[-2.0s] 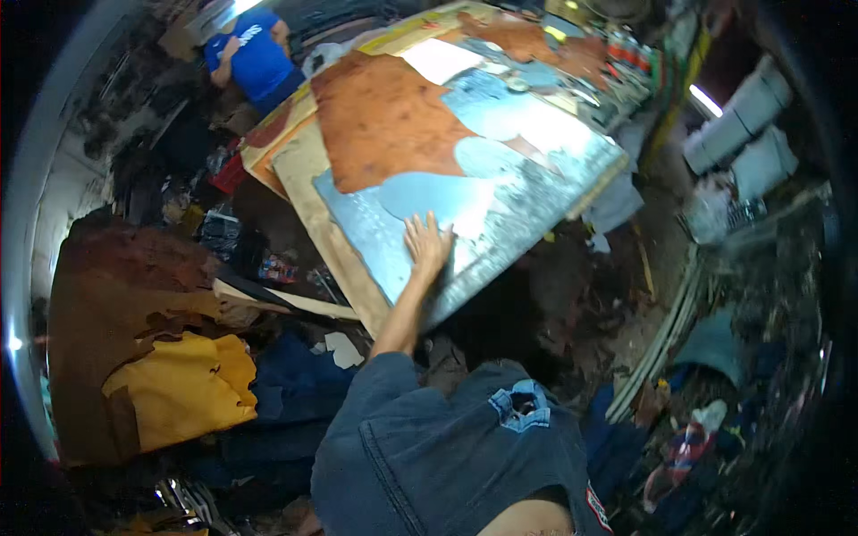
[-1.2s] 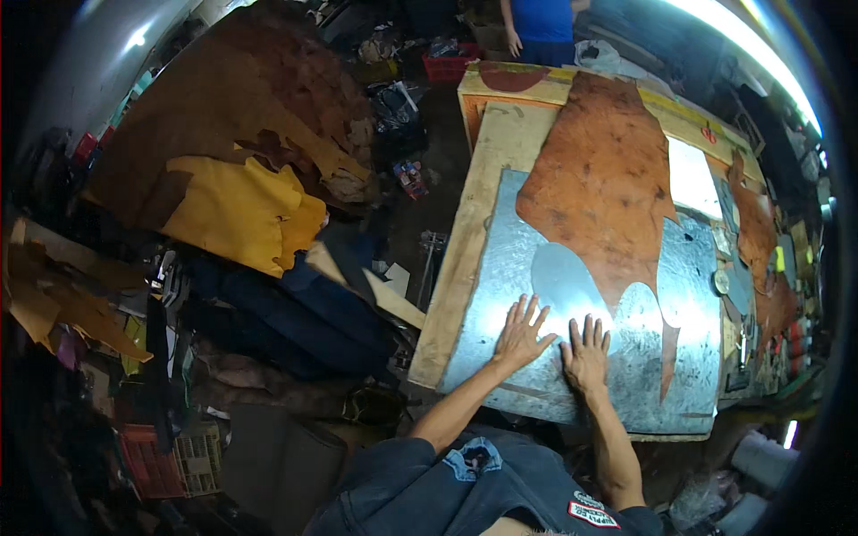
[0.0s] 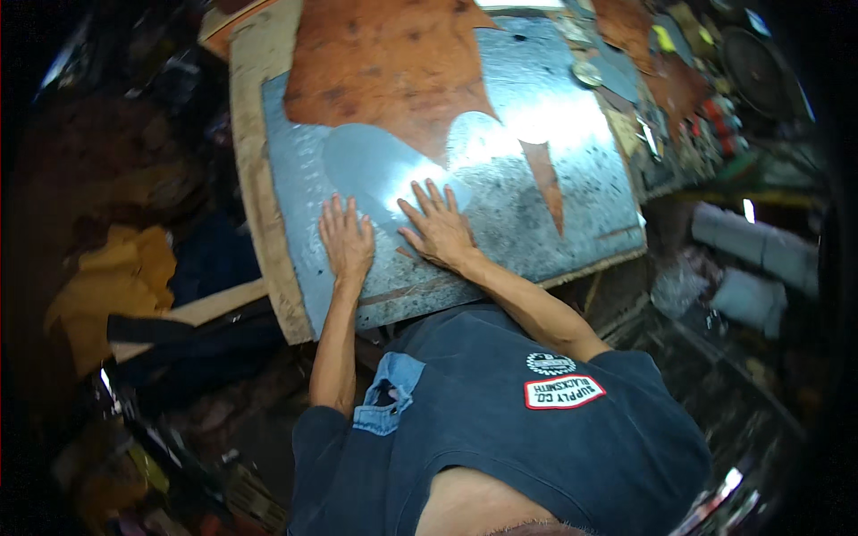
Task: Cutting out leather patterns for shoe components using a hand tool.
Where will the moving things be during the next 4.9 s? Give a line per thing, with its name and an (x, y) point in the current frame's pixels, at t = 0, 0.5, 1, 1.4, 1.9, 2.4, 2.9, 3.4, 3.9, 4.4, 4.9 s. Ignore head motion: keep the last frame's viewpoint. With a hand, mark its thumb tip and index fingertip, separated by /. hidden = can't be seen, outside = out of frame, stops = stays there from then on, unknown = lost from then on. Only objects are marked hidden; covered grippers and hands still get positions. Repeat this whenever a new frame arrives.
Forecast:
grey rounded shoe pattern with dark lettering: (389, 172) (389, 172) (389, 172) (389, 172) (389, 172) (389, 172) (389, 172) (389, 172) (394, 188) (420, 179) (569, 175)
pointed brown leather scrap: (544, 178) (544, 178) (548, 159) (518, 143) (551, 263) (529, 234) (451, 226) (687, 100) hidden hidden hidden
left hand: (367, 219)/(352, 198) (377, 217)/(357, 194) (380, 220)/(362, 195) (441, 169)/(431, 136) (494, 135)/(487, 108) (526, 230)/(531, 236) (415, 212)/(422, 205) (386, 246)/(371, 230) (430, 256)/(397, 241) (433, 248)/(400, 228) (406, 190)/(372, 159)
right hand: (404, 229)/(401, 199) (442, 219)/(448, 195) (560, 187)/(570, 174) (536, 169)/(542, 164) (557, 283)/(557, 284) (530, 270)/(538, 255) (490, 239)/(484, 230) (665, 124)/(675, 120) (460, 206)/(456, 175) (472, 181)/(468, 188) (603, 205)/(594, 201)

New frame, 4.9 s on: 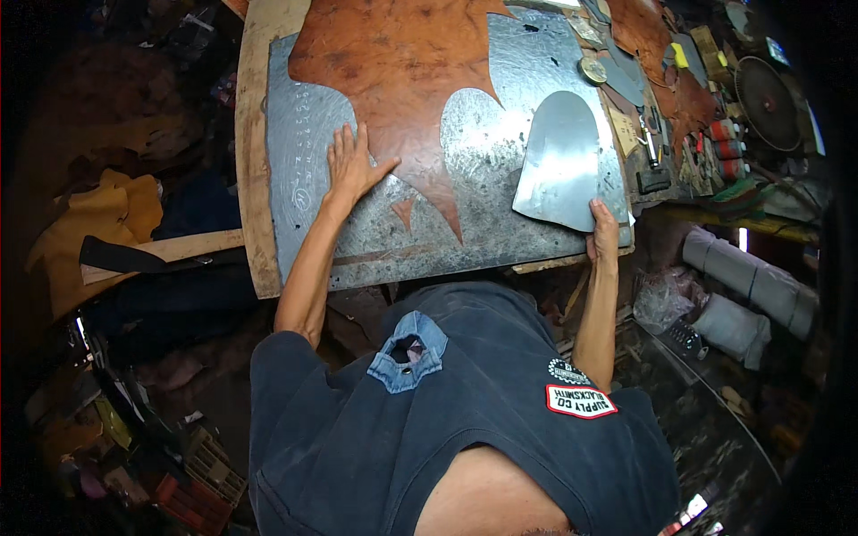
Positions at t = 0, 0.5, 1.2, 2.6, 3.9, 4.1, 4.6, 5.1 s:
large brown leather hide: (399, 64) (403, 83) (439, 146) (439, 101) (433, 131) (429, 130) (456, 90) (456, 90)
grey rounded shoe pattern with dark lettering: (560, 163) (554, 163) (557, 170) (578, 177) (521, 198) (521, 196) (464, 225) (496, 207)
left hand: (394, 158)/(365, 124) (366, 131)/(367, 129) (409, 207)/(405, 214) (345, 139)/(343, 141) (368, 180)/(377, 172) (364, 180)/(374, 170) (465, 249)/(467, 196) (411, 219)/(384, 175)
right hand: (592, 198)/(584, 194) (585, 200)/(586, 192) (590, 207)/(591, 196) (607, 221)/(605, 209) (578, 236)/(579, 221) (582, 233)/(585, 214) (631, 220)/(628, 201) (629, 183)/(626, 170)

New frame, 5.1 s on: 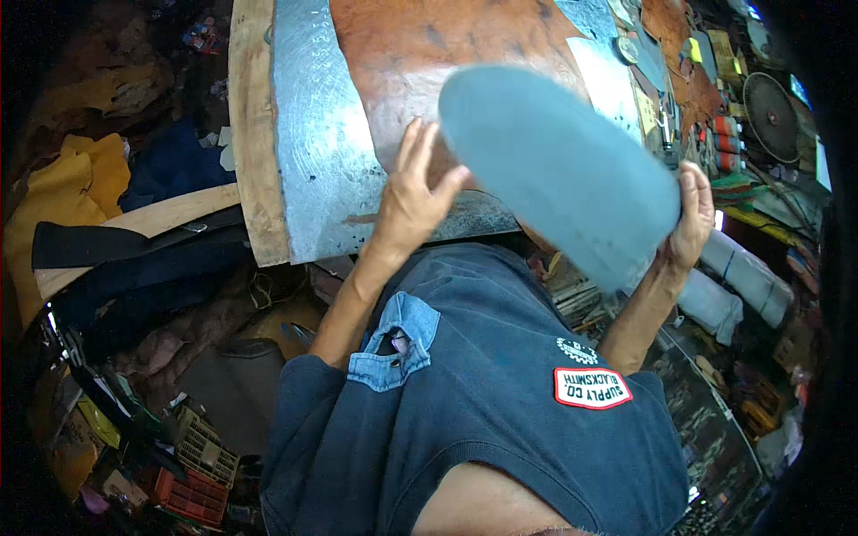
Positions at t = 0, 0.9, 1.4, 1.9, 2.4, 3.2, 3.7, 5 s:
grey rounded shoe pattern with dark lettering: (563, 174) (420, 94) (415, 96) (549, 192) (500, 361) (452, 488) outside outside
left hand: (466, 176)/(436, 123) (422, 178)/(411, 141) (402, 181)/(388, 144) (512, 146)/(544, 94) (525, 352)/(518, 333) (462, 403)/(468, 388) (452, 394)/(453, 383) (445, 345)/(449, 336)
right hand: (680, 173)/(677, 161) (468, 158)/(485, 126) (468, 122)/(466, 103) (572, 159)/(560, 148) (522, 415)/(520, 402) (403, 483)/(411, 484) outside outside

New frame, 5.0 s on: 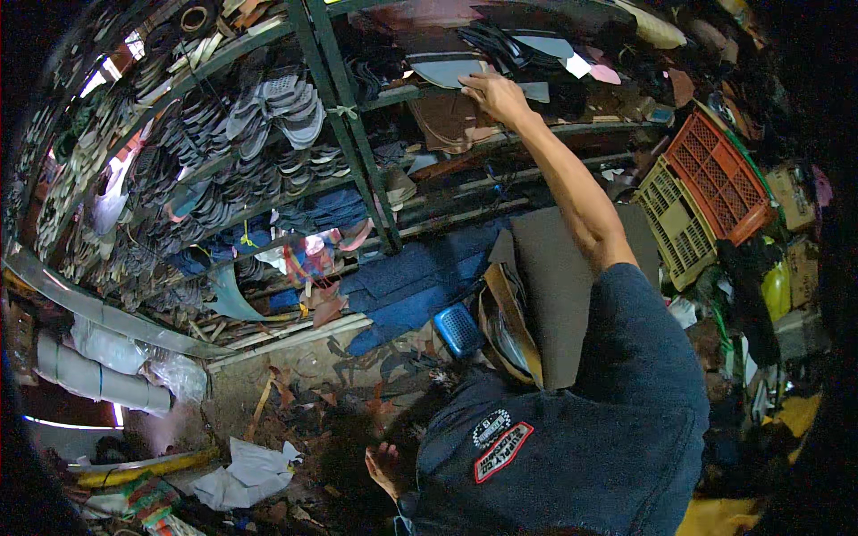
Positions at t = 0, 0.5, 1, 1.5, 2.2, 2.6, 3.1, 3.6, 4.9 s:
grey rounded shoe pattern with small red mark: (543, 46) (543, 46) (468, 58) (341, 340) (314, 473) (319, 525) outside outside outside
left hand: (372, 454)/(368, 446) (365, 449)/(357, 440) (378, 449)/(355, 441) (344, 428)/(359, 414) (354, 503)/(349, 491) outside/(337, 529) outside outside outside
right hand: (465, 92)/(462, 78) (465, 65)/(476, 77) (499, 63)/(485, 65) (398, 382)/(388, 374) (383, 446)/(377, 446) (307, 474)/(302, 462) (261, 532)/(249, 520) outside outside

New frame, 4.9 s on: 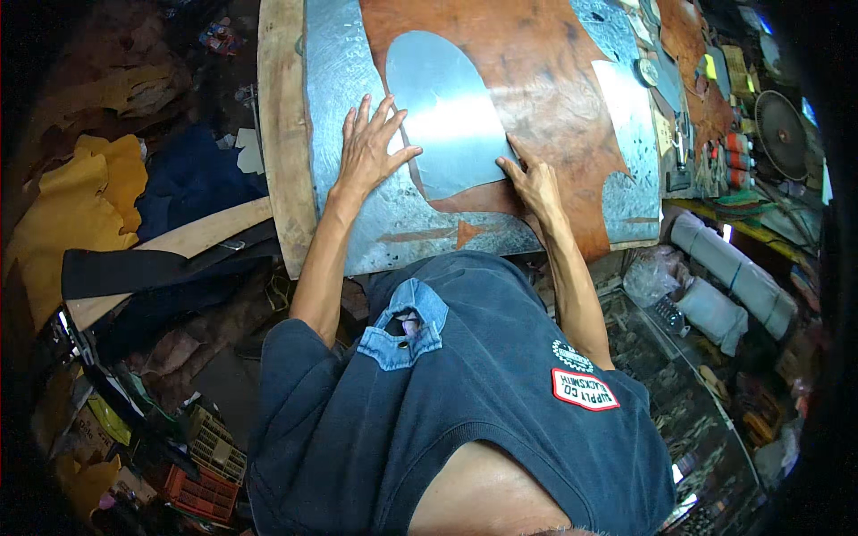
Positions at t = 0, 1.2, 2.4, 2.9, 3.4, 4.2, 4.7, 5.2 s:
small metal cutting knife: hidden hidden (691, 149) (674, 141) (597, 138) (382, 95) stops
left hand: (419, 152)/(403, 113) (410, 149)/(395, 107) (388, 152)/(381, 97) (382, 154)/(381, 107) (443, 96)/(404, 93) (475, 97)/(471, 82) (477, 94)/(472, 80) (476, 90)/(460, 78)
right hand: (503, 160)/(512, 137) (519, 169)/(516, 151) (538, 160)/(533, 147) (665, 147)/(669, 133) (587, 145)/(585, 125) (403, 102)/(399, 90) stops

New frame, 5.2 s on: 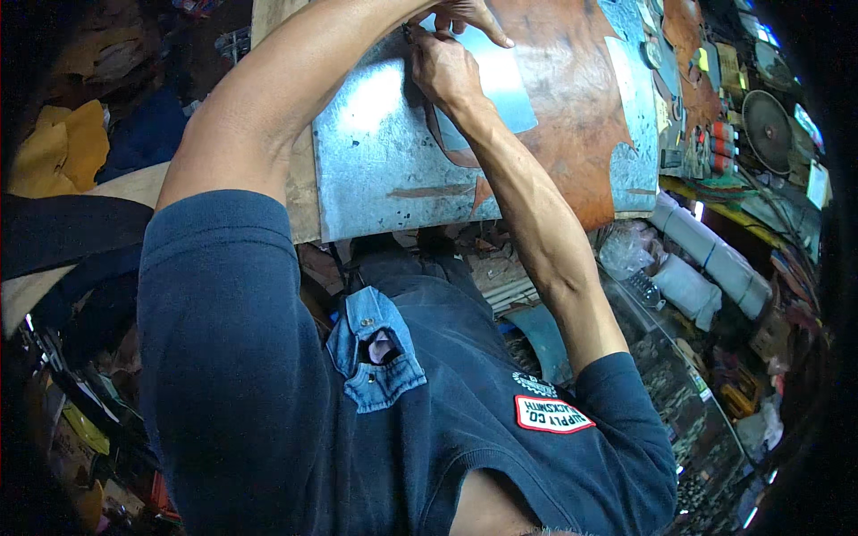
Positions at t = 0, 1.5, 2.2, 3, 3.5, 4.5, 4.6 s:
small metal cutting knife: (410, 35) (445, 147) (455, 184) outside outside outside outside
left hand: (505, 45)/(479, 34) (429, 97)/(441, 61) (435, 87)/(432, 65) (467, 89)/(435, 34) stops
right hand: (417, 48)/(413, 32) (456, 163)/(456, 144) (450, 191)/(442, 180) (412, 5)/(393, 5) (410, 6)/(398, 11) outside outside

